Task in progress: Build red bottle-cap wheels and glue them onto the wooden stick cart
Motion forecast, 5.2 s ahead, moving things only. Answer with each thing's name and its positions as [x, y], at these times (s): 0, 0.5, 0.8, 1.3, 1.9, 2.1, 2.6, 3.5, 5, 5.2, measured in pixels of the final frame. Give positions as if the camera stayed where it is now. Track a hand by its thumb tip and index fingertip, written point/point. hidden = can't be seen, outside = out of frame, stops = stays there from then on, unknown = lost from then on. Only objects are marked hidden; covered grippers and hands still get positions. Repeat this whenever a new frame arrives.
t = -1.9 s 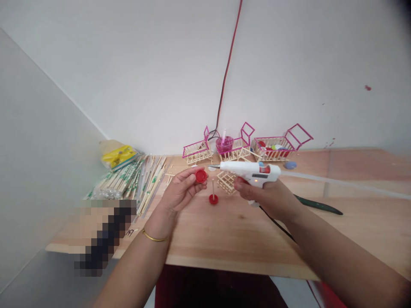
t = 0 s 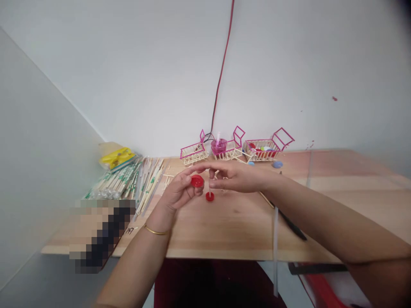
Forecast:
red bottle cap: [197, 181] [203, 180] [223, 161] [224, 169] [216, 180] stops
wooden stick with red cap wheel: [210, 193] [210, 193] [210, 193] [208, 203] [215, 211] stops
left hand: [192, 177]/[203, 168] [188, 177]/[208, 173] [207, 184]/[206, 174] [212, 183]/[215, 184] [217, 187]/[221, 191] stops
right hand: [210, 187]/[193, 171] [207, 185]/[199, 177] [225, 165]/[219, 159] [229, 166]/[223, 169] [220, 174]/[211, 181] [221, 174]/[210, 179] [221, 175]/[211, 178] [219, 178]/[210, 179] stops

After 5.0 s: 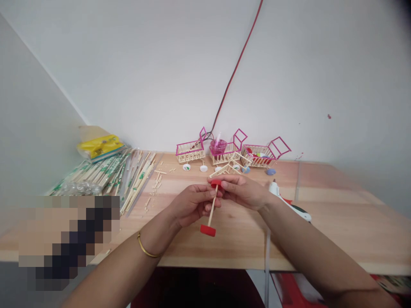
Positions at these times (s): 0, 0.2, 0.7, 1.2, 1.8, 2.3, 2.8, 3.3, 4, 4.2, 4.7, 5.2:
red bottle cap: [216, 182] [216, 182] [217, 184] [204, 173] [210, 181] [209, 181] [208, 181] [205, 179] [200, 172] [204, 173] stops
wooden stick with red cap wheel: [211, 216] [211, 216] [210, 217] [200, 191] [204, 196] [203, 197] [203, 197] [202, 196] [209, 199] [211, 201] [217, 200] [218, 200]
left hand: [220, 193]/[222, 196] [220, 193]/[221, 196] [220, 195]/[220, 198] [206, 181]/[206, 181] [211, 188]/[210, 188] [209, 188]/[209, 190] [208, 188]/[208, 190] [207, 189]/[206, 188] [206, 183]/[206, 183] [209, 185]/[208, 186] [201, 174]/[205, 169] [203, 176]/[205, 172]
right hand: [221, 184]/[211, 182] [221, 184]/[211, 182] [222, 184]/[210, 178] [218, 183]/[213, 174] [213, 189]/[207, 174] [211, 186]/[205, 182] [209, 185]/[204, 182] [216, 184]/[209, 169] [208, 195]/[209, 193] [208, 197]/[212, 193] [213, 193]/[214, 192] [214, 193]/[215, 194]

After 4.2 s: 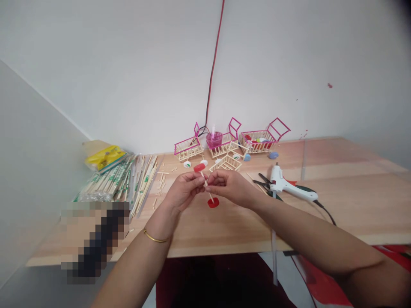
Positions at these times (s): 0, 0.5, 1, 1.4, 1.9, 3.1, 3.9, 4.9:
red bottle cap: [200, 168] [200, 167] [200, 170] [200, 170] [200, 170] [207, 161] [201, 169] [202, 172]
wooden stick with red cap wheel: [209, 193] [215, 191] [216, 191] [216, 192] [216, 192] [218, 182] [218, 184] [220, 186]
left hand: [206, 179]/[206, 180] [197, 170]/[200, 164] [199, 171]/[202, 167] [199, 172]/[202, 168] [200, 172]/[201, 168] [203, 177]/[203, 169] [199, 170]/[201, 169] [200, 172]/[200, 169]
right hand: [205, 190]/[210, 186] [210, 185]/[212, 185] [211, 186]/[213, 186] [210, 186]/[213, 186] [210, 186]/[213, 187] [215, 175]/[216, 176] [214, 178]/[214, 181] [214, 181]/[215, 183]

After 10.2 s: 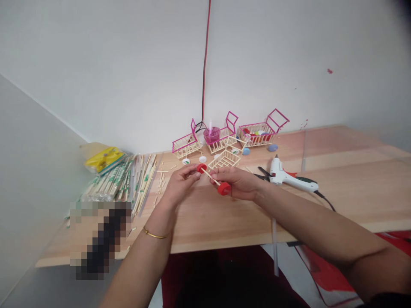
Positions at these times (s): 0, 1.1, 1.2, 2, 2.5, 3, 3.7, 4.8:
red bottle cap: [202, 169] [200, 168] [201, 168] [203, 173] [209, 177] [211, 178] [213, 182] [212, 183]
wooden stick with red cap wheel: [216, 182] [216, 183] [216, 183] [218, 173] [218, 162] [216, 166] [214, 169] [213, 167]
left hand: [202, 174]/[202, 166] [203, 175]/[203, 164] [203, 175]/[204, 165] [206, 178]/[201, 161] [211, 187]/[210, 169] [211, 188]/[212, 171] [211, 187]/[213, 176] [212, 190]/[213, 174]
right hand: [211, 177]/[211, 177] [211, 177]/[210, 177] [211, 178]/[211, 177] [214, 173]/[212, 171] [216, 168]/[212, 167] [215, 172]/[215, 173] [212, 175]/[215, 177] [212, 176]/[214, 179]

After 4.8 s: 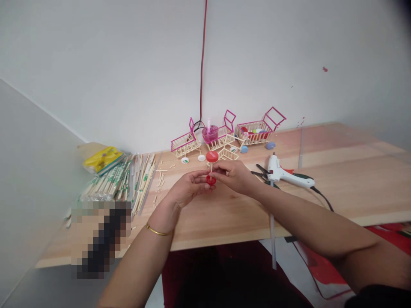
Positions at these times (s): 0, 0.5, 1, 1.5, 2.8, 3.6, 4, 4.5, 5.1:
left hand: [210, 188]/[211, 173] [213, 190]/[214, 173] [211, 181]/[213, 176] [211, 180]/[213, 176] [215, 190]/[214, 175] [214, 184]/[216, 178] [214, 182]/[215, 180] stops

